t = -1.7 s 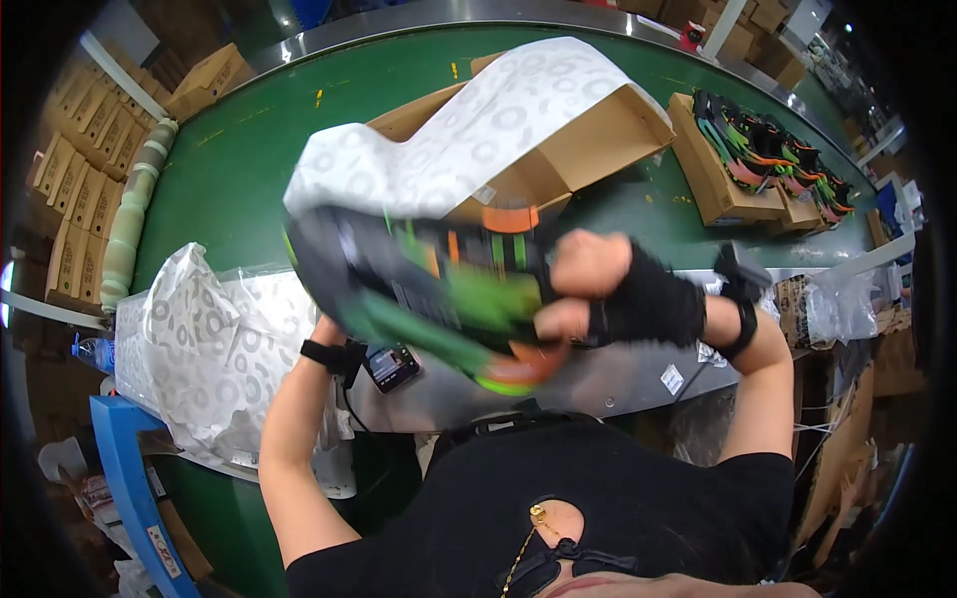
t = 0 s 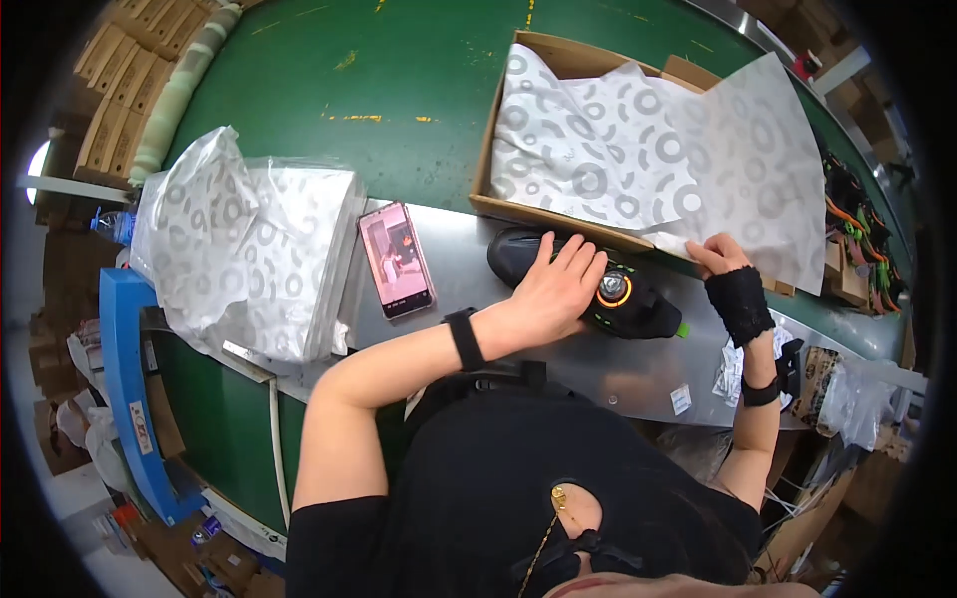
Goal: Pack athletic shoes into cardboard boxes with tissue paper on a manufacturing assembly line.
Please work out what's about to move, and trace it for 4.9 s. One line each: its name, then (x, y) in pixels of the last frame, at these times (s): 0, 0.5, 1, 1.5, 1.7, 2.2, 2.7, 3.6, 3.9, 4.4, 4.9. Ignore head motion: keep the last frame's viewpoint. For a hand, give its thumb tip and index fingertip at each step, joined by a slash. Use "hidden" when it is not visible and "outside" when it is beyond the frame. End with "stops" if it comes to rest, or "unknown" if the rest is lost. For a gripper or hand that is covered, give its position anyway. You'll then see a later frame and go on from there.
black and green athletic shoe: (586, 287) (583, 125) (621, 120) hidden hidden hidden hidden hidden hidden hidden hidden
brown cardboard shoe box: (613, 157) (613, 157) (642, 138) (601, 139) (615, 136) (323, 158) (182, 370) stops
patterned white tissue paper sheet: (658, 161) (724, 169) (724, 169) hidden hidden hidden hidden hidden hidden hidden hidden
brown cardboard shoe box: (753, 188) (753, 188) (753, 188) (753, 188) (753, 188) (753, 188) (747, 183) (617, 188) stops
patterned white tissue paper sheet: (202, 232) (202, 232) (202, 232) (202, 232) (202, 232) (202, 232) (202, 232) (224, 209) (252, 201) (229, 202) (263, 160)
black and green athletic shoe: (775, 161) (775, 161) (775, 161) (775, 161) (775, 161) (775, 161) (775, 161) (775, 161) (775, 161) (687, 156) (584, 287)
black and green athletic shoe: (809, 166) (809, 166) (809, 166) (809, 166) (809, 166) (809, 166) (809, 166) (809, 166) (809, 166) (740, 148) (564, 348)
left hand: (579, 329)/(600, 261) (590, 103)/(588, 117) (525, 53)/(520, 71) (544, 146)/(535, 162) (557, 130)/(567, 146) (223, 249)/(223, 218) (183, 345)/(183, 351) (240, 263)/(241, 255) (293, 273)/(267, 246) (233, 252)/(232, 251) (274, 200)/(266, 185)
right hand: (707, 261)/(694, 240) (690, 302)/(700, 284) (685, 203)/(704, 183) (682, 228)/(663, 186) (710, 226)/(687, 181) (756, 241)/(767, 222) (776, 223)/(764, 234) (732, 234)/(725, 220) (751, 167)/(764, 177) (743, 211)/(752, 191) (641, 350)/(642, 340)

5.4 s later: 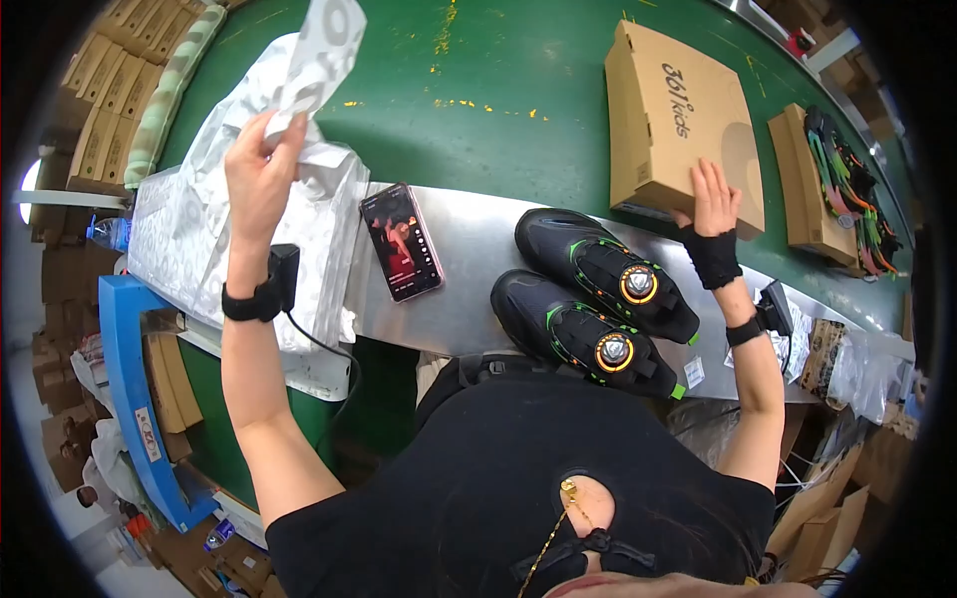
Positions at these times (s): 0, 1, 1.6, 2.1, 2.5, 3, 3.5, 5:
brown cardboard shoe box: (683, 132) (616, 119) stops
patterned white tissue paper sheet: (277, 127) (358, 125) (330, 128) (347, 108) (435, 66) (461, 58) (604, 56) (659, 92)
black and green athletic shoe: (606, 274) (606, 274) (606, 274) (606, 274) (606, 274) (606, 274) (606, 274) (627, 84)
small white desiccant packet: hidden hidden (755, 305) (659, 121) (616, 103) (543, 81) hidden hidden
left hand: (304, 122)/(300, 114) (490, 128)/(497, 111) (451, 89)/(456, 89) (443, 20)/(450, 32) outside (546, 103)/(560, 22) (512, 90)/(506, 61) (365, 67)/(370, 73)
right hand: (685, 208)/(697, 166) (759, 276)/(769, 270) (753, 310)/(754, 305) (663, 184)/(693, 122) (559, 69)/(563, 50) (631, 48)/(626, 13) (822, 142)/(824, 152) (689, 151)/(680, 164)

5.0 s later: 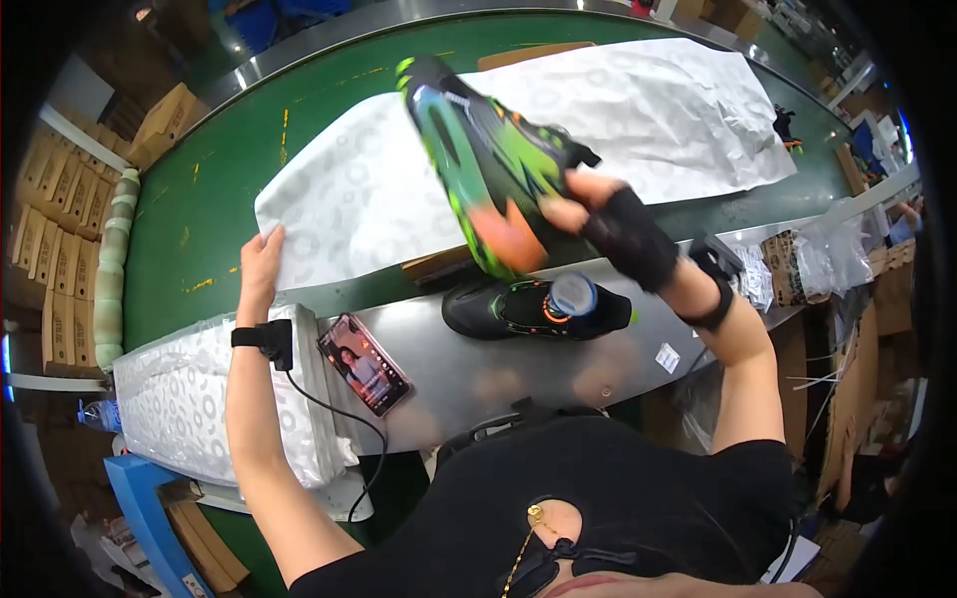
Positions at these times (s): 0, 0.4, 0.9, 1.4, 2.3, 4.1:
brown cardboard shoe box: (464, 257) (464, 257) (464, 257) (464, 257) (458, 141) (172, 453)
patterned white tissue paper sheet: (531, 142) (514, 113) (505, 118) (490, 151) (490, 151) hidden
black and green athletic shoe: (490, 164) (412, 176) hidden hidden hidden hidden
black and green athletic shoe: (538, 309) (538, 309) (538, 309) (544, 310) (406, 170) hidden
left hand: (281, 227)/(287, 229) (320, 137)/(339, 128) (465, 199)/(450, 164) (498, 285)/(486, 236) (393, 156)/(398, 169) (216, 534)/(203, 503)
right hand: (550, 213)/(553, 221) (407, 197)/(427, 198) (561, 194)/(573, 181) (612, 290)/(608, 289) (520, 202)/(514, 204) (682, 206)/(692, 192)

